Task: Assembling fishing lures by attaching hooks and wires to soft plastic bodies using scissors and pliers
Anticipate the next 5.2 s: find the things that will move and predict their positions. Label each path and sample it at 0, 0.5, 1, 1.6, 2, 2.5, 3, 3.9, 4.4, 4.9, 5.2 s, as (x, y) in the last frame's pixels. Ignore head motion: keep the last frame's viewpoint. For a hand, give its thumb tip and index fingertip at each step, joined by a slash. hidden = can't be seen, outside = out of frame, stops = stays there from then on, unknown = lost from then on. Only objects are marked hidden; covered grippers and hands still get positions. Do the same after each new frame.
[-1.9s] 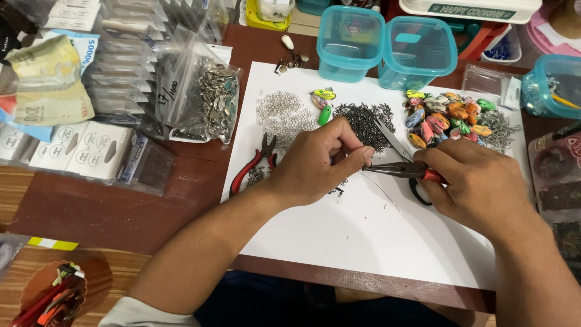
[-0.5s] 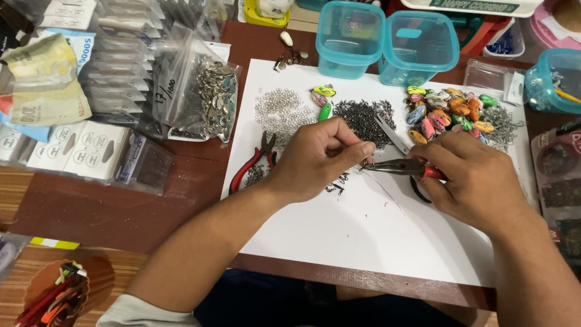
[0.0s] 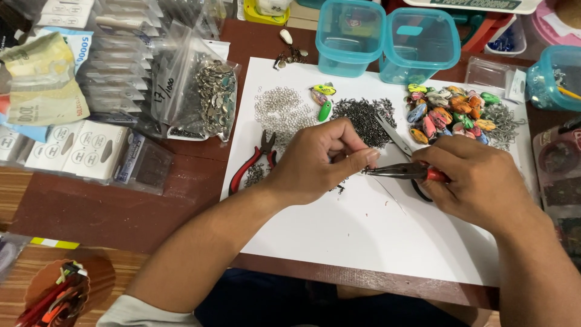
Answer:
red-handled long-nose pliers: (421, 172) (424, 171) (424, 173) (428, 165) (426, 159) (420, 159) (421, 161) (438, 149) (420, 168) (442, 139) (438, 142)
hook with small spinner blade: (368, 170) (368, 171) (369, 172) (370, 172) (370, 163) (365, 156) (368, 160) (357, 148) (375, 153) (390, 156) (394, 160)
left hand: (372, 161)/(361, 159) (373, 163)/(364, 160) (374, 164)/(363, 162) (377, 161)/(364, 164) (371, 154)/(359, 155) (363, 148)/(351, 149) (367, 151)/(353, 152) (359, 135)/(352, 142) (366, 143)/(363, 146) (377, 157)/(371, 158) (380, 176)/(369, 172)
right hand: (431, 175)/(421, 155) (435, 171)/(429, 154) (433, 174)/(431, 157) (440, 141)/(444, 142) (439, 151)/(444, 141) (436, 161)/(431, 139) (431, 164)/(424, 142) (416, 152)/(426, 159) (379, 166)/(383, 156) (412, 150)/(402, 154) (409, 154)/(399, 158)

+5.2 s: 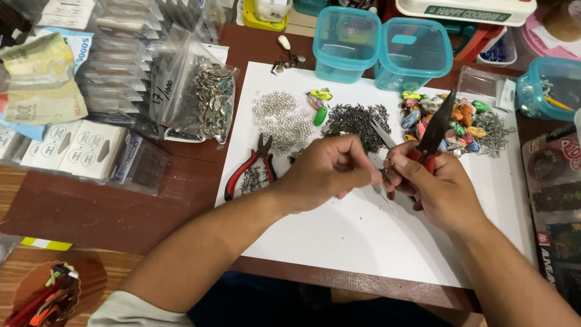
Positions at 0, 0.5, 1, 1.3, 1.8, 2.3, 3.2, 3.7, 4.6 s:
red-handled long-nose pliers: (428, 148) (420, 158) (413, 166) (413, 165) (412, 166) (411, 167) (411, 162) (421, 144) (404, 157)
blue soft lure body: hidden (323, 159) (323, 161) (324, 159) (324, 160) (325, 160) (319, 144) (315, 135) (304, 122)
hook with small spinner blade: (387, 165) (367, 142) (360, 146) (361, 145) (362, 149) (362, 149) (361, 141) (347, 132) (325, 136)
left hand: (373, 180)/(363, 176) (359, 161)/(371, 136) (360, 161)/(371, 140) (361, 160)/(374, 139) (359, 162)/(377, 142) (362, 163)/(377, 143) (359, 152)/(376, 135) (349, 129)/(350, 116) (340, 114)/(348, 104)
right hand: (400, 159)/(391, 163) (417, 178)/(414, 157) (412, 184)/(407, 166) (412, 184)/(405, 163) (408, 185)/(401, 164) (405, 185)/(402, 169) (404, 180)/(397, 155) (420, 160)/(429, 139) (398, 173)/(419, 150)

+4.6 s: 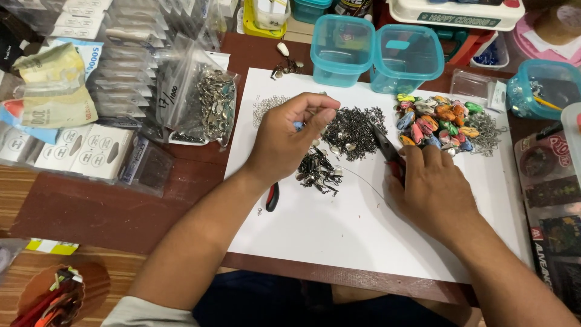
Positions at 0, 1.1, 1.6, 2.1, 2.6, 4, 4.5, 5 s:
blue soft lure body: (298, 125) (295, 125) (302, 134) (308, 137) (309, 140) (319, 150) (321, 153) (323, 154)
hook with small spinner blade: (318, 138) hidden hidden (347, 141) (348, 142) (365, 139) (364, 155) (359, 148)
thin wire: (368, 184) hidden (411, 149) (368, 148) (365, 150) (372, 140) (372, 152) (369, 146)
left hand: (331, 118)/(339, 108) (328, 116)/(333, 102) (337, 131)/(342, 116) (348, 139)/(352, 123) (349, 141)/(354, 126) (358, 143)/(362, 132) (353, 148)/(362, 150) (358, 151)/(365, 143)
right hand: (390, 174)/(410, 152) (346, 169)/(353, 168) (420, 135)/(411, 134) (440, 157)/(424, 151) (427, 166)/(412, 159) (381, 145)/(382, 135) (372, 158)/(374, 148) (380, 147)/(380, 139)

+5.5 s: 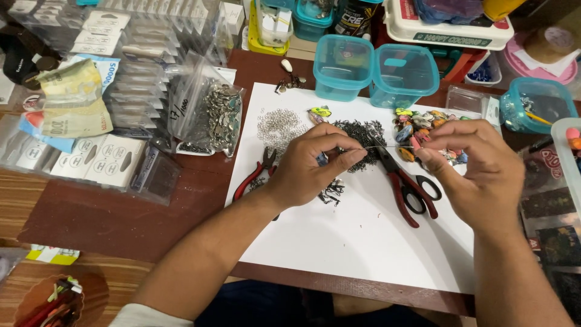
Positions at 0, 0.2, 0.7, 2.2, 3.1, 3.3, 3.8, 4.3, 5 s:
blue soft lure body: (322, 159) (326, 153) (352, 150) (352, 137) (363, 151) (364, 152) (365, 152) (366, 155) (366, 165)
hook with small spinner blade: (362, 152) hidden hidden (373, 173) (368, 175) (368, 175) (369, 178) (370, 179) (366, 184)
thin wire: (392, 147) (480, 164) hidden hidden hidden hidden hidden hidden hidden
left hand: (359, 159)/(361, 156) (341, 161)/(355, 131) (358, 163)/(360, 151) (333, 134)/(352, 117) (345, 146)/(364, 132) (347, 147)/(364, 133) (348, 148)/(367, 135) (351, 150)/(368, 139) (355, 160)/(370, 153)
right hand: (421, 155)/(431, 149) (438, 156)/(452, 153) (443, 155)/(447, 151) (375, 169)/(378, 159) (369, 168)/(372, 160) (370, 169)/(373, 160) (373, 168)/(374, 161) (375, 168)/(374, 164) (365, 171)/(366, 166)

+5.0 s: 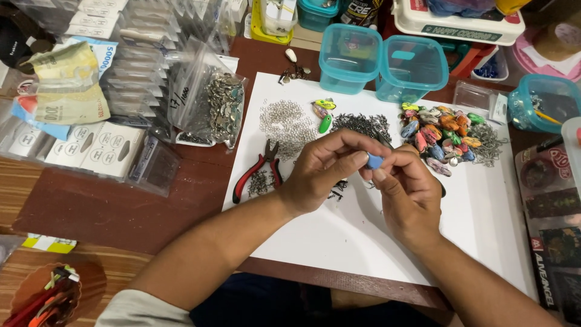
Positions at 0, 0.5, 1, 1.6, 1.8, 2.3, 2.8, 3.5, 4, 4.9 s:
blue soft lure body: (374, 162) (370, 163) (362, 146) (365, 158) (366, 151) (363, 143) (362, 136) (370, 150) stops
hook with small spinner blade: (372, 182) (368, 183) (363, 188) (358, 192) (359, 190) (373, 178) (375, 165) (372, 179) stops
left hand: (363, 156)/(379, 149) (360, 159)/(373, 154) (348, 137)/(370, 129) (365, 170)/(364, 147) (363, 159)/(368, 144) (357, 144)/(365, 119) (345, 134)/(367, 115) (355, 146)/(374, 131) stops
right hand: (372, 168)/(373, 163) (366, 174)/(366, 163) (372, 176)/(369, 167) (358, 181)/(362, 174) (367, 175)/(371, 168) (375, 164)/(377, 154) (373, 166)/(377, 157) (373, 168)/(376, 161) stops

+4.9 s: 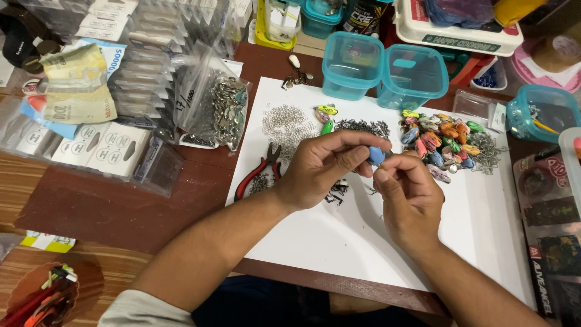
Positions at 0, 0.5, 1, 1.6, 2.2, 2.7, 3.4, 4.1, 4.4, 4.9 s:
blue soft lure body: (376, 155) (380, 157) (380, 160) (377, 164) (376, 172) (369, 159) (371, 163) (376, 155) (379, 163) (384, 171)
hook with small spinner blade: (374, 184) (375, 185) (375, 186) (372, 186) (370, 191) (366, 190) (363, 194) (379, 190) (368, 181) hidden
left hand: (362, 150)/(379, 139) (364, 151)/(382, 140) (366, 155)/(384, 143) (366, 154)/(383, 147) (368, 167)/(379, 163) (366, 161)/(373, 146) (376, 181)/(377, 156) (365, 159)/(380, 132) (367, 165)/(390, 151) (376, 177)/(401, 166)
right hand: (380, 172)/(382, 166) (385, 172)/(385, 167) (383, 172)/(385, 167) (379, 176)/(380, 173) (375, 182)/(372, 171) (369, 184)/(370, 174) (363, 185)/(366, 178) (383, 171)/(384, 161) (376, 172)/(380, 166) (375, 172)/(378, 162)

